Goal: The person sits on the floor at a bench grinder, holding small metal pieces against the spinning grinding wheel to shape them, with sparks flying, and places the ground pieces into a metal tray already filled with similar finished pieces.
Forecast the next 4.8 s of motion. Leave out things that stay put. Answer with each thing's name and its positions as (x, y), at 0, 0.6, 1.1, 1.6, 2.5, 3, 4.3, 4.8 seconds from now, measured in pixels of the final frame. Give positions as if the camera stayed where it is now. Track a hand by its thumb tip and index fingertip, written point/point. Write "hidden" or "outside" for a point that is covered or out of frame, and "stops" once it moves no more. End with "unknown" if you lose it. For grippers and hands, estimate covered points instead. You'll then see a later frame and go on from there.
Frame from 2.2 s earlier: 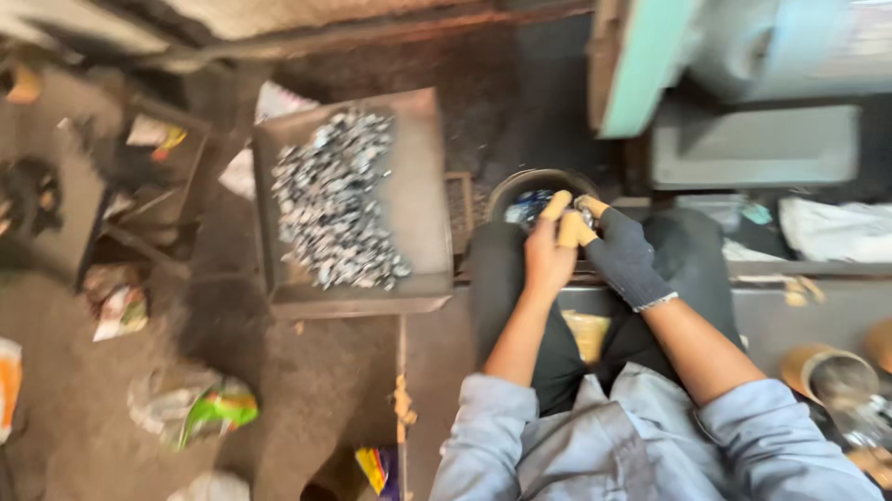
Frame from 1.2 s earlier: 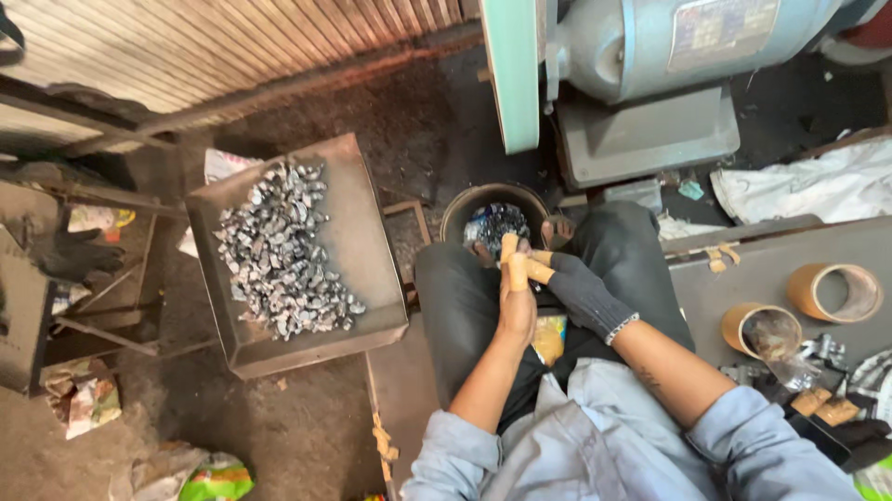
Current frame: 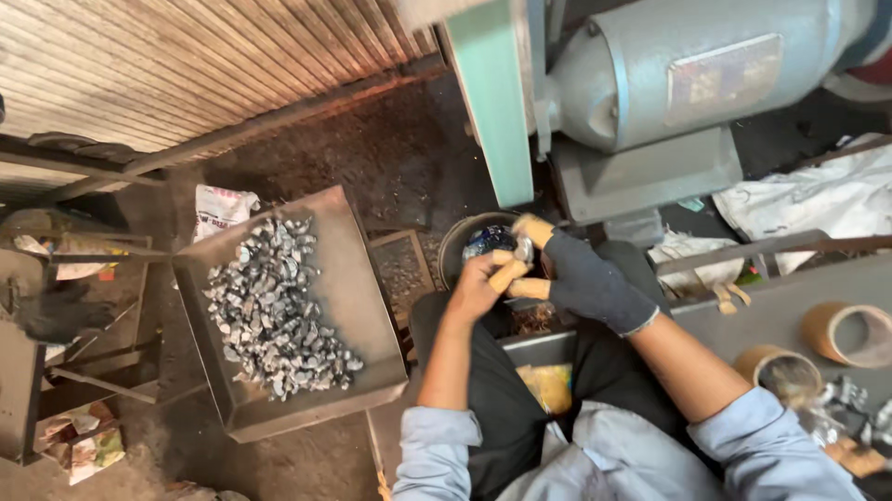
small shiny metal piece: (524, 249) (493, 217) (521, 212) (521, 215) hidden hidden hidden hidden
small shiny metal piece: hidden hidden hidden hidden hidden hidden (521, 212) (543, 230)
left hand: (539, 256)/(542, 255) (482, 232)/(480, 218) (533, 246)/(532, 236) (526, 224)/(519, 209) (411, 304)/(402, 287) (372, 322)/(369, 304) (508, 228)/(518, 229) (516, 249)/(502, 226)
right hand: (513, 278)/(509, 244) (481, 237)/(481, 225) (521, 228)/(516, 235) (509, 226)/(525, 214) (501, 271)/(508, 240) (501, 313)/(501, 278) (501, 219)/(503, 222) (534, 247)/(531, 238)

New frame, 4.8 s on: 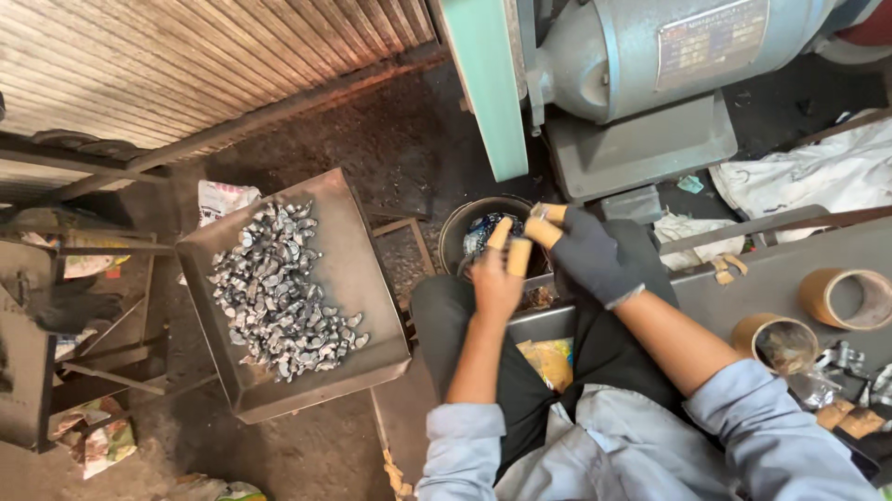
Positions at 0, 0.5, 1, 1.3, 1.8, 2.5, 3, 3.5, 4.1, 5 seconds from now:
small shiny metal piece: (538, 213) (481, 206) (512, 189) (520, 194) (494, 190) hidden hidden hidden hidden hidden
small shiny metal piece: hidden hidden hidden hidden hidden (414, 268) (527, 229) (522, 215) (495, 192) (514, 197)
left hand: (512, 235)/(498, 212) (485, 216)/(484, 202) (531, 213)/(534, 214) (525, 203)/(516, 194) (474, 188)/(471, 178) (423, 278)/(398, 258) (534, 240)/(543, 243) (526, 224)/(534, 224) (491, 211)/(487, 198) (539, 214)/(537, 212)
right hand: (529, 230)/(527, 222) (495, 243)/(482, 208) (508, 197)/(510, 208) (505, 204)/(517, 198) (491, 203)/(480, 189) (471, 270)/(465, 239) (542, 240)/(515, 237) (505, 240)/(495, 208) (495, 217)/(489, 215) (512, 197)/(510, 204)

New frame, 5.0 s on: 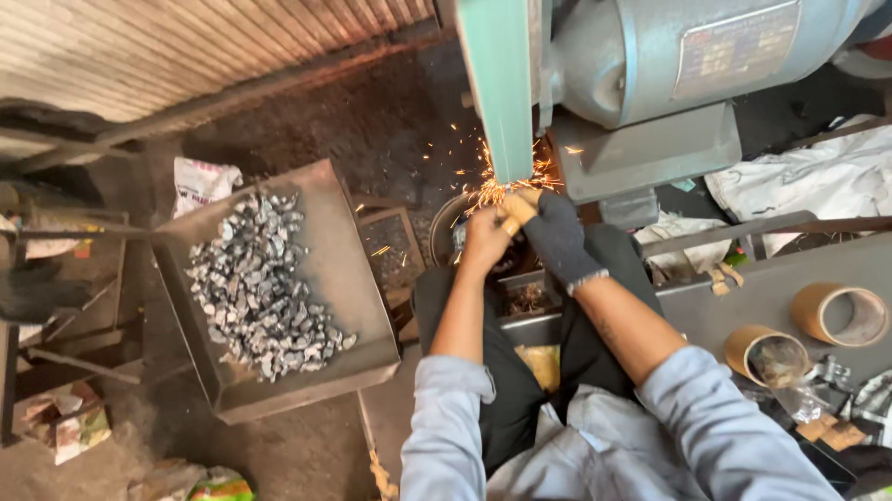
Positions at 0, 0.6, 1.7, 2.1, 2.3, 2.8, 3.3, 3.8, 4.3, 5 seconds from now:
small shiny metal piece: (348, 341) (348, 341) (522, 241) (515, 188) (516, 188) (532, 213) (467, 194) (509, 188) (526, 190) hidden
left hand: (532, 213)/(530, 211) (480, 188)/(478, 176) (491, 260)/(479, 238) (513, 213)/(530, 213) (506, 206)/(509, 214) (514, 231)/(501, 207) (473, 209)/(472, 194) (527, 210)/(526, 210) (520, 202)/(521, 189) (430, 236)/(414, 221)
right hand: (507, 198)/(504, 204) (499, 201)/(487, 190) (515, 267)/(510, 250) (501, 210)/(498, 205) (494, 193)/(496, 198) (528, 229)/(528, 212) (475, 230)/(466, 208) (510, 194)/(508, 195) (516, 200)/(519, 193) (500, 234)/(498, 216)

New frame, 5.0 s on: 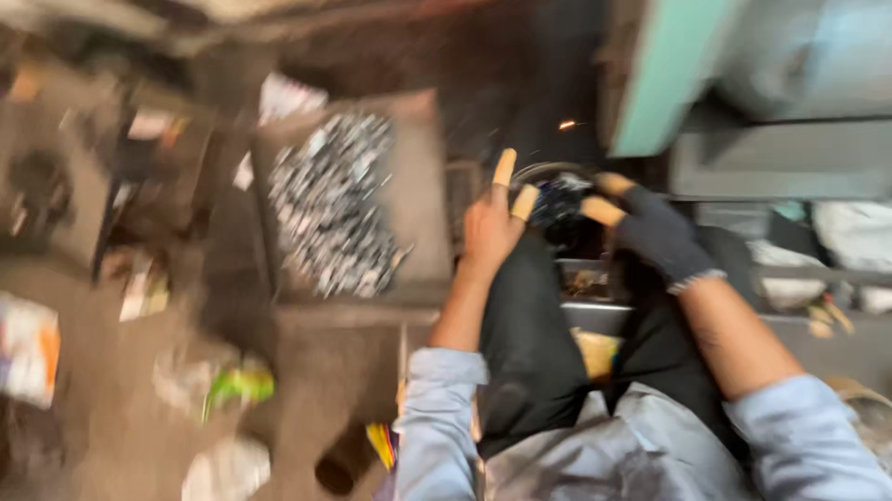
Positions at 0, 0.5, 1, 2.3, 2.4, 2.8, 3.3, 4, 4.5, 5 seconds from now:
small shiny metal piece: (400, 256) (554, 234) (633, 193) (590, 162) (571, 160) (629, 170) (625, 173) (576, 157) hidden hidden
left hand: (513, 195)/(501, 176) (528, 229)/(530, 213) (618, 219)/(631, 226) (565, 177)/(566, 165) (561, 179)/(564, 162) (616, 201)/(617, 192) (629, 187)/(621, 176) (544, 163)/(542, 143) (444, 225)/(431, 200) (617, 235)/(625, 244)
right hand: (593, 211)/(593, 191) (571, 249)/(572, 214) (631, 213)/(609, 203) (581, 189)/(569, 159) (575, 214)/(572, 163) (618, 190)/(609, 185) (607, 182)/(618, 182) (575, 205)/(567, 161) (537, 254)/(545, 209) (627, 253)/(601, 240)

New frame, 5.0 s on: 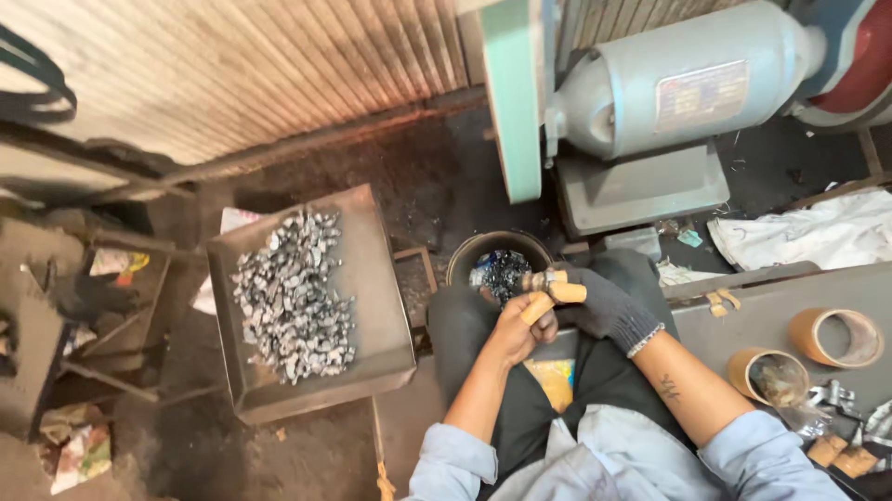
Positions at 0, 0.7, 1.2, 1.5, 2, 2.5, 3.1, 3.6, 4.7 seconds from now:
small shiny metal piece: (538, 280) (530, 256) (516, 226) (490, 227) (526, 225) (533, 230) (491, 225) hidden hidden
small shiny metal piece: hidden hidden hidden hidden hidden hidden hidden (443, 273) (521, 261)
left hand: (546, 276)/(555, 283) (539, 272)/(542, 279) (508, 246)/(502, 230) (491, 237)/(494, 227) (541, 245)/(541, 246) (532, 234)/(534, 221) (470, 237)/(455, 223) (434, 279)/(429, 267) (539, 274)/(539, 273)
right hand: (551, 283)/(530, 279) (523, 269)/(525, 231) (520, 233)/(508, 232) (499, 258)/(488, 228) (524, 225)/(521, 232) (532, 229)/(526, 226) (497, 257)/(491, 233) (484, 305)/(479, 290) (527, 259)/(529, 233)

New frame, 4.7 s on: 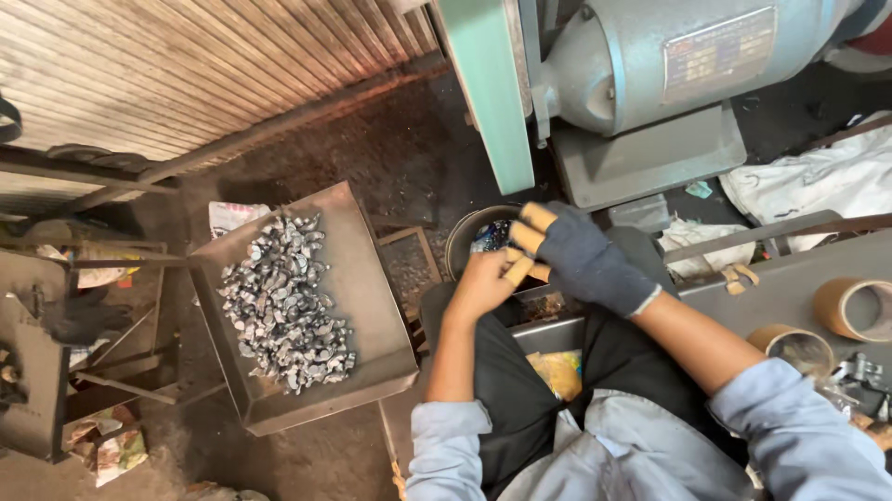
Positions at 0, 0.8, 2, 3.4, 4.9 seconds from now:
small shiny metal piece: (519, 248) (503, 224) (500, 200) hidden hidden
left hand: (540, 256)/(540, 253) (521, 233)/(509, 224) (488, 198)/(487, 191) (522, 224)/(527, 222) (537, 232)/(534, 221)
right hand: (524, 253)/(525, 223) (509, 239)/(500, 222) (504, 210)/(490, 201) (501, 218)/(501, 210) (529, 221)/(523, 224)

